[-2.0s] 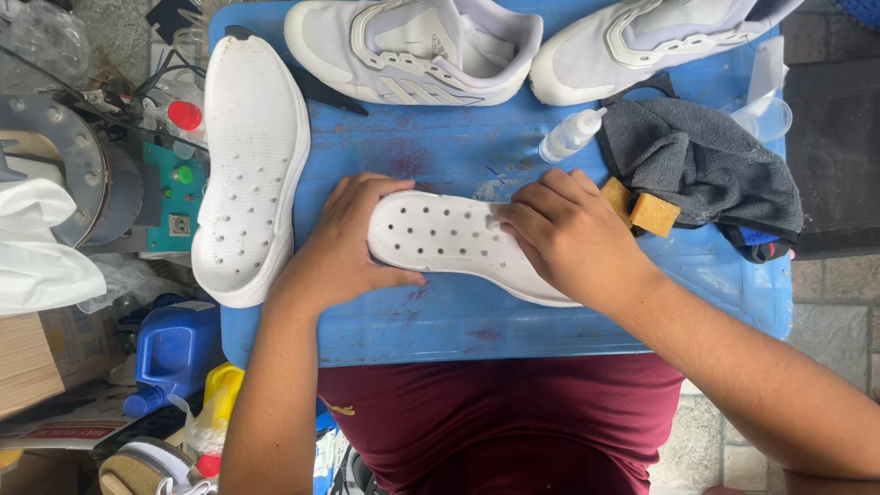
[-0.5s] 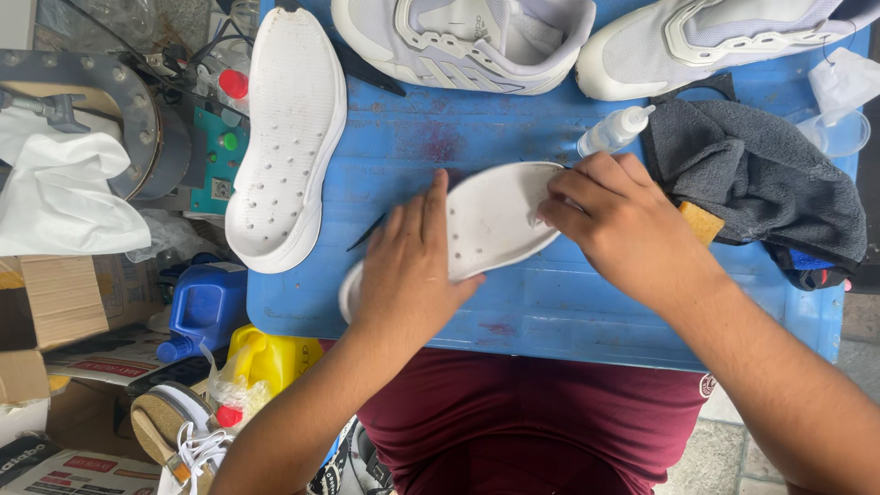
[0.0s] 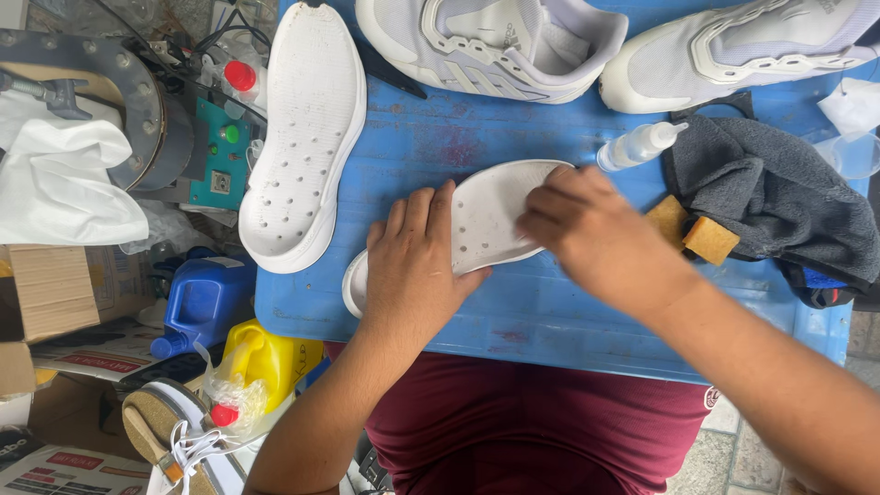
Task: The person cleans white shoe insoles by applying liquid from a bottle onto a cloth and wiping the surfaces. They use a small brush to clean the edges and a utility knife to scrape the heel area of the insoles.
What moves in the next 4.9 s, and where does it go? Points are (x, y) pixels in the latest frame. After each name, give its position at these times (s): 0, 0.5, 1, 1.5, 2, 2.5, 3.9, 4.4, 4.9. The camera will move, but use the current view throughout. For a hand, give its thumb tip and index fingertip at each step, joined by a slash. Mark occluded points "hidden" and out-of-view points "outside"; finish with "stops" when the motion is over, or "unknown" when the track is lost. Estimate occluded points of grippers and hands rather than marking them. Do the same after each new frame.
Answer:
small white wiping cloth: (547, 239) (537, 248) (535, 253) (516, 244) (495, 244) (519, 197) (507, 178) (512, 169) (518, 162)
right hand: (556, 244)/(529, 228) (564, 238)/(542, 237) (551, 246)/(546, 251) (529, 248)/(526, 244) (519, 246)/(505, 243) (527, 196)/(525, 189) (517, 183)/(518, 175) (523, 178)/(525, 173) (527, 171)/(535, 172)

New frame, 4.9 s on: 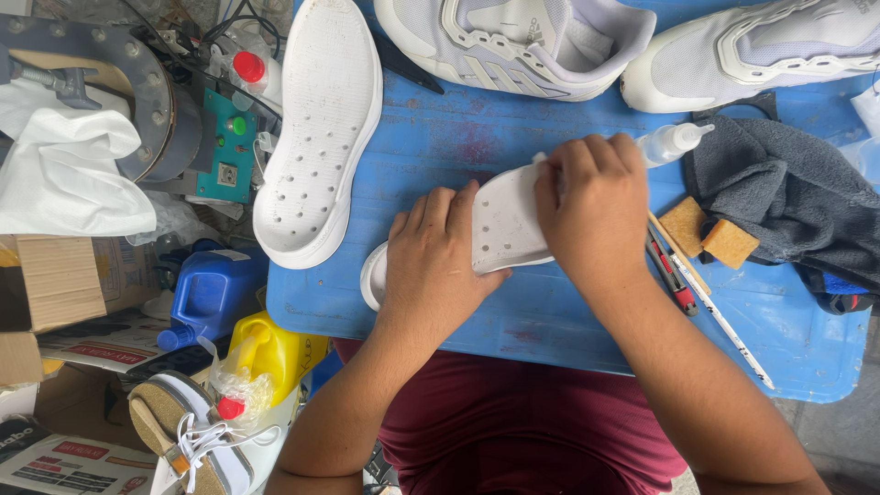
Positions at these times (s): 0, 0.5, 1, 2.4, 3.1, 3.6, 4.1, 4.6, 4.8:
white perforated insole: (483, 231) (482, 230) (491, 229) (482, 240) (495, 242) (495, 248) (508, 249) (485, 286) (485, 286)
small white wiping cloth: (540, 159) (585, 170) hidden (677, 240) (613, 250) (567, 258) (629, 232) (616, 230) (569, 266)
left hand: (502, 273)/(471, 184) (506, 275)/(473, 185) (506, 273)/(477, 182) (592, 256)/(587, 234) (452, 321)/(386, 230) (445, 350)/(400, 256) (461, 272)/(438, 272) (398, 254)/(352, 226) (360, 221)/(233, 145)
right hand: (550, 169)/(558, 170) (593, 179)/(604, 184) (562, 202)/(572, 199) (665, 240)/(685, 232) (643, 237)/(624, 211) (586, 262)/(577, 252) (609, 247)/(627, 221) (609, 239)/(624, 223) (565, 293)/(561, 243)

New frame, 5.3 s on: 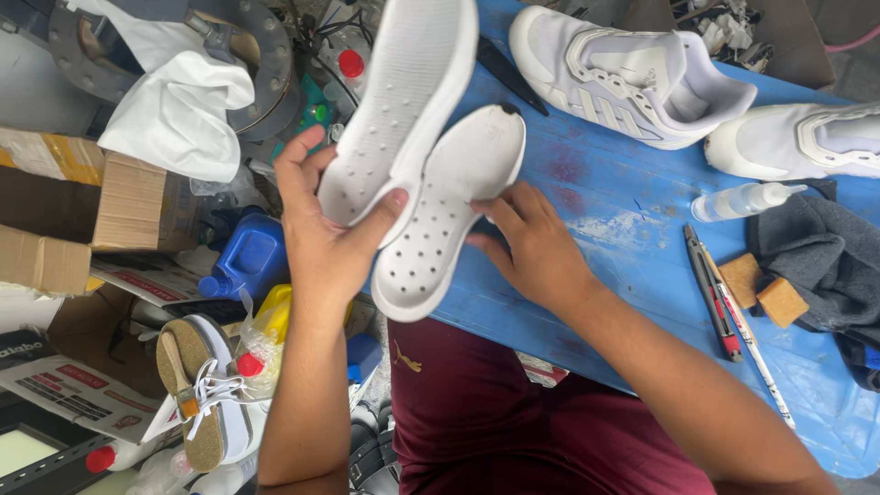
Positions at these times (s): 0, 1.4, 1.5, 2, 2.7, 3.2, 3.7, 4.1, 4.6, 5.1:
white perforated insole: (401, 96) (576, 277) stops
small clear squeeze bottle: (741, 202) (741, 202) (741, 202) (747, 216) (767, 226) (781, 208) stops
small white wiping cloth: hidden (525, 298) (451, 326) hidden hidden hidden hidden hidden hidden hidden
small white wiping cloth: hidden hidden hidden hidden hidden (744, 129) (688, 211) (677, 220) (668, 192) (661, 180)
left hand: (402, 194)/(316, 130) (495, 311)/(497, 294) (427, 342)/(431, 324) (533, 267)/(525, 254) (712, 102)/(705, 93) (751, 95)/(729, 93) (697, 189)/(700, 149) (666, 210)/(674, 196) (655, 193)/(640, 166) (653, 180)/(646, 153)
right hand: (473, 242)/(476, 204) (560, 315)/(570, 256) (625, 298)/(656, 245) (728, 232)/(776, 189) (731, 238)/(771, 197) (742, 249)/(840, 178) (693, 218)/(703, 190) (694, 222)/(686, 210) (735, 290)/(751, 260) (758, 392)/(774, 359)

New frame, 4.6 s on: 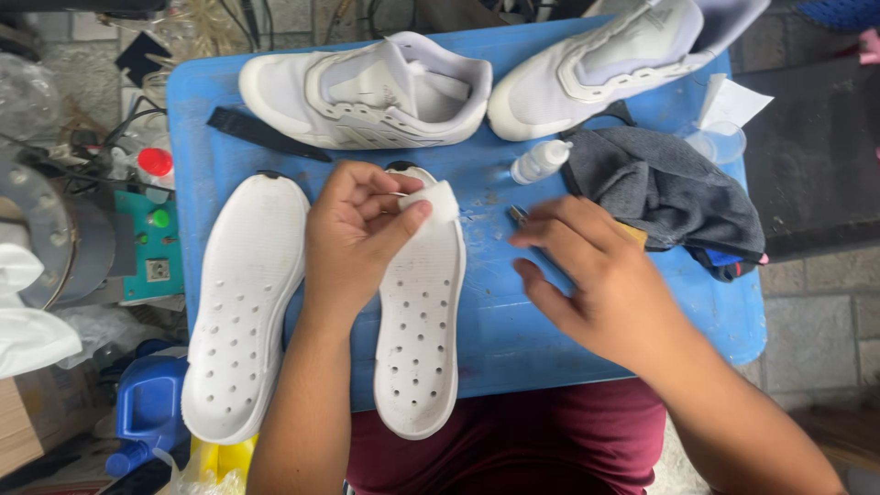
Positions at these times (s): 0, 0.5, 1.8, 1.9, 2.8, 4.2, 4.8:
small clear squeeze bottle: (539, 162) (539, 162) (539, 162) (541, 168) (492, 192) (490, 199) (487, 197)
white patterned pencil-like stick: (599, 287) (589, 283) (621, 258) stops
left hand: (421, 210)/(394, 191) (418, 195)/(398, 174) (428, 210)/(414, 202) (426, 207)/(415, 201) (430, 224)/(427, 210) (413, 205)/(413, 195) (413, 205)/(417, 193)
right hand: (525, 274)/(521, 243) (619, 328)/(618, 290) (532, 193)/(581, 137) (518, 189)/(550, 146) (514, 195)/(492, 170) (509, 193)/(491, 181) (502, 200)/(487, 180)

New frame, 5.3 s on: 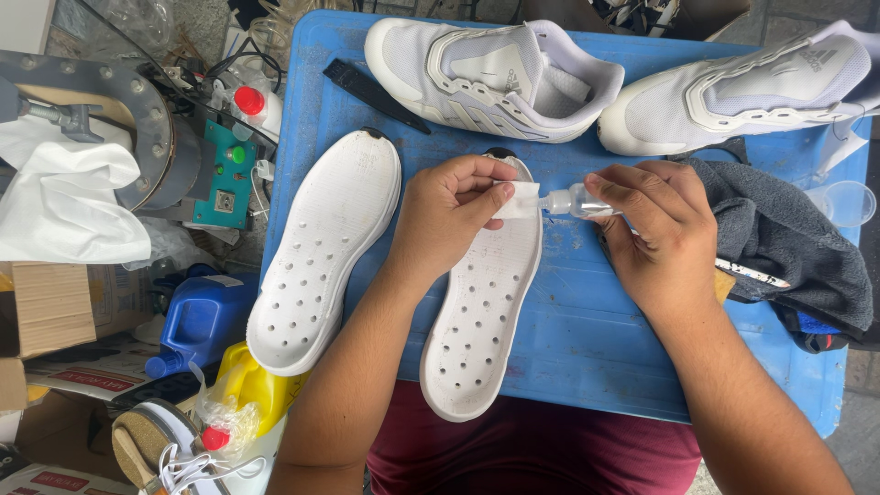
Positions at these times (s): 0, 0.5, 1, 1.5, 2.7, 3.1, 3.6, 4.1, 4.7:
small clear squeeze bottle: (584, 202) (606, 187) (640, 174) stops
small white wiping cloth: (518, 199) (517, 199) (507, 197) (513, 212) (505, 176) (501, 175) (496, 174) (472, 256) hidden
left hand: (512, 187)/(515, 176) (510, 187)/(513, 176) (501, 193)/(503, 180) (500, 203)/(502, 188) (491, 356)/(438, 254) stops
right hand: (592, 209)/(592, 181) (603, 211)/(625, 173) (617, 218)/(688, 145) (506, 242)/(523, 218) (496, 224)/(491, 210) (484, 248)/(476, 231) (493, 214)/(492, 204) (490, 264)/(476, 253) (493, 229)/(485, 215)

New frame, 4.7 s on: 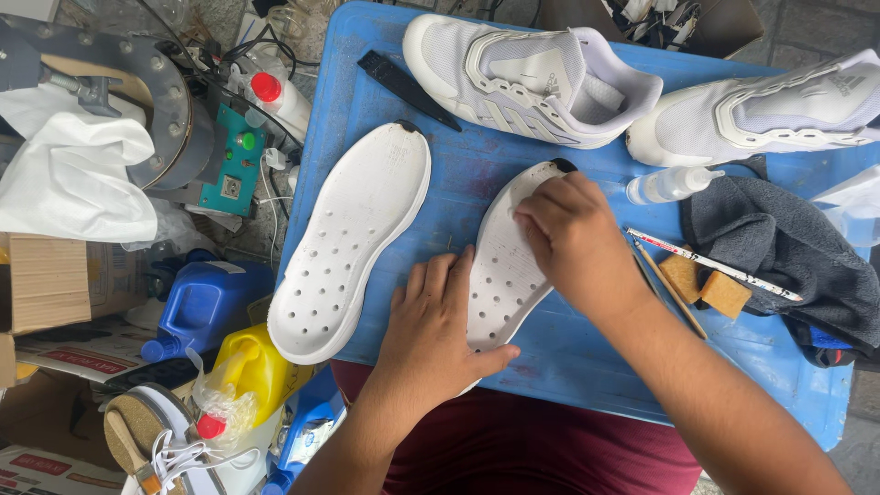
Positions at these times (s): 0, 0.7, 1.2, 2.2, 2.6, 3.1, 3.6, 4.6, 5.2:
white perforated insole: (507, 272) (508, 270) (507, 270) (509, 269) (509, 271) (508, 271) (507, 279) (445, 252) (450, 265)
left hand: (512, 358)/(465, 252) (513, 356)/(468, 251) (513, 354)/(466, 252) (515, 352)/(465, 251) (514, 351)/(464, 251) (505, 352)/(467, 250) (470, 361)/(469, 254) (508, 281)/(405, 178) (517, 284)/(439, 180)
right hand: (522, 231)/(517, 217) (537, 194)/(533, 184) (504, 244)/(494, 231) (534, 185)/(534, 178) (550, 177)/(550, 170) (552, 185)/(553, 172) (580, 217)/(581, 208) (550, 227)/(567, 231) (543, 222)/(554, 218)

